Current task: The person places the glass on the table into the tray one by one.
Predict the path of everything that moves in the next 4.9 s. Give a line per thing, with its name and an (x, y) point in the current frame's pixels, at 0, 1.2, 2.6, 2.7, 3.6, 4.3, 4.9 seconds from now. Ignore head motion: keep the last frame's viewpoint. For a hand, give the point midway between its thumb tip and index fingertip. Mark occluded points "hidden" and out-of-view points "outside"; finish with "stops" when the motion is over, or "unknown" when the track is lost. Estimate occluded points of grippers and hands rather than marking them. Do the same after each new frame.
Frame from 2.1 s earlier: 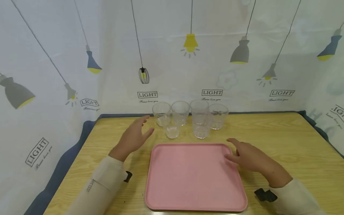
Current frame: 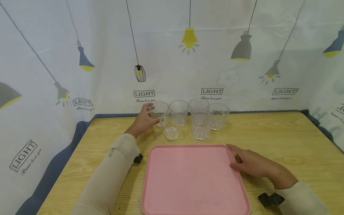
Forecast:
clear plastic glass: (160, 113) (147, 119) (151, 132) (152, 133) (159, 144) (160, 147) (160, 148)
left hand: (159, 110) (147, 113) (152, 128) (153, 129) (159, 138) (161, 143) (160, 139)

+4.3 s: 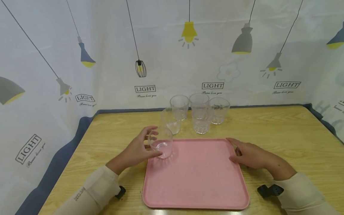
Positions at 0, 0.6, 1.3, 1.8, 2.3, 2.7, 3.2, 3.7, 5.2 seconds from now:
clear plastic glass: (171, 121) (171, 121) (171, 121) (171, 121) (171, 121) (172, 122) (172, 122) (171, 121) (150, 117)
left hand: (161, 138) (160, 134) (161, 115) (168, 109) (172, 112) (174, 114) (175, 115) (175, 116) (153, 112)

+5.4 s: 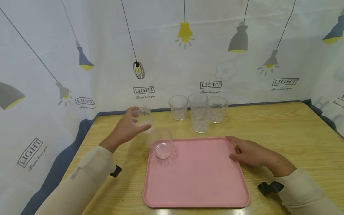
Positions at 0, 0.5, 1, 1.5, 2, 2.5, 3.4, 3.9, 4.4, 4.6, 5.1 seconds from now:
clear plastic glass: (143, 120) (134, 133) (132, 141) (136, 153) (149, 163) (157, 170) (158, 172) stops
left hand: (146, 115) (138, 126) (136, 136) (141, 148) (155, 159) (162, 164) (165, 167) (161, 159) (146, 148) (146, 143) (152, 138)

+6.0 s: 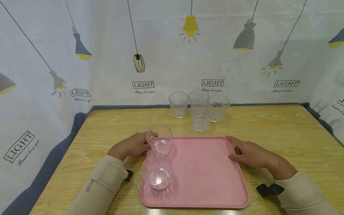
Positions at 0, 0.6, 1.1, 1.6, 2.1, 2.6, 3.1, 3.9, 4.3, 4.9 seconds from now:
clear plastic glass: (219, 108) (219, 108) (219, 108) (219, 108) (218, 108) (218, 108) (218, 108) (223, 108) (228, 110) (228, 120)
right hand: (224, 143) (224, 136) (223, 120) (222, 105) (217, 102) (216, 102) (216, 103) (221, 102) (226, 104) (226, 115)

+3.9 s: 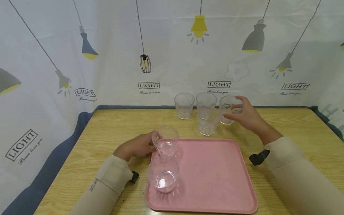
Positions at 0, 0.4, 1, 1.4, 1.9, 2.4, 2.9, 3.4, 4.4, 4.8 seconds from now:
clear plastic glass: (230, 110) (235, 113) (236, 123) (228, 129) (214, 134) (200, 140) (195, 141) stops
right hand: (228, 104) (233, 106) (234, 118) (226, 124) (212, 130) (198, 135) (193, 137) (192, 137) (218, 116) (215, 113)

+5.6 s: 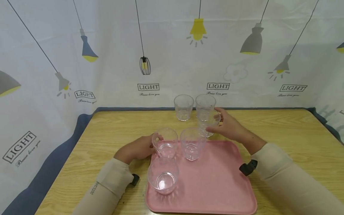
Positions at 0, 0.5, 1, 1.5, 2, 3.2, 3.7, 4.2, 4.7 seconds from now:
clear plastic glass: (208, 123) (208, 123) (212, 123) (218, 124) (222, 130) (222, 143) (220, 154) (213, 161) (204, 169)
right hand: (209, 117) (208, 118) (211, 117) (217, 119) (220, 124) (219, 137) (218, 149) (211, 157) (202, 166)

